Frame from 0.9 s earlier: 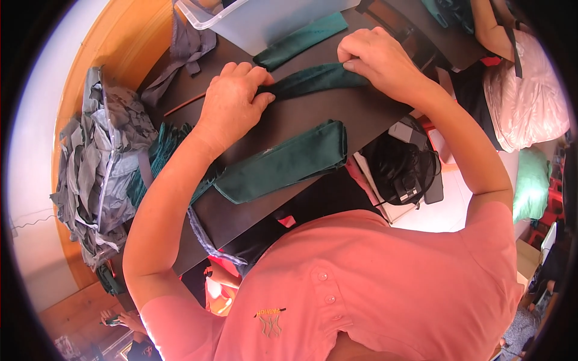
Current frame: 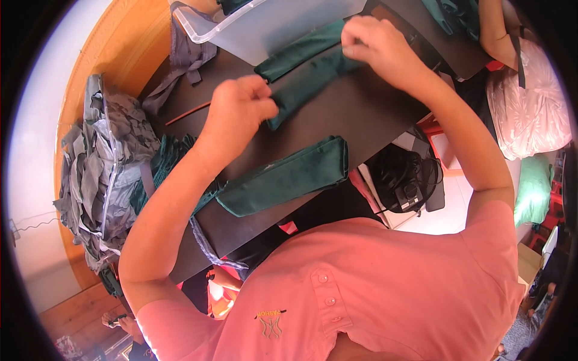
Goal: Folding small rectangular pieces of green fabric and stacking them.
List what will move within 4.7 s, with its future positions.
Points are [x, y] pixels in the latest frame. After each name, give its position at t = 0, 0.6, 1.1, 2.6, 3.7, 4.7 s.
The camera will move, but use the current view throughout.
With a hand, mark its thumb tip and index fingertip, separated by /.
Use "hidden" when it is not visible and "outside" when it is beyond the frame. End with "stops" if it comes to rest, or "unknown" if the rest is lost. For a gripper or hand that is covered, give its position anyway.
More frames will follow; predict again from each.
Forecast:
green fabric strip: [312, 79] [322, 73] [319, 74] [317, 70] [277, 154] hidden
left hand: [270, 112]/[263, 107] [280, 96]/[274, 93] [280, 96]/[272, 89] [293, 90]/[279, 88] [232, 176]/[226, 161] [254, 183]/[251, 158]
right hand: [348, 50]/[356, 47] [357, 55]/[361, 51] [359, 56]/[360, 48] [354, 52]/[354, 41] [330, 125]/[322, 121] [341, 142]/[319, 126]

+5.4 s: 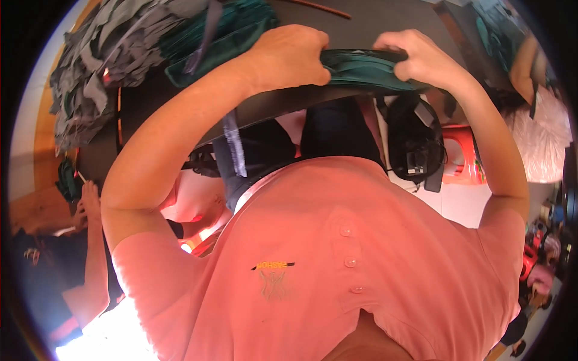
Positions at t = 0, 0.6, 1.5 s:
stack of green fabric strips: [361, 70] [359, 65] [223, 98]
left hand: [319, 75]/[315, 54] [314, 80]/[312, 59] [181, 131]/[173, 99]
right hand: [404, 75]/[384, 55] [404, 73]/[396, 54] [273, 61]/[245, 40]

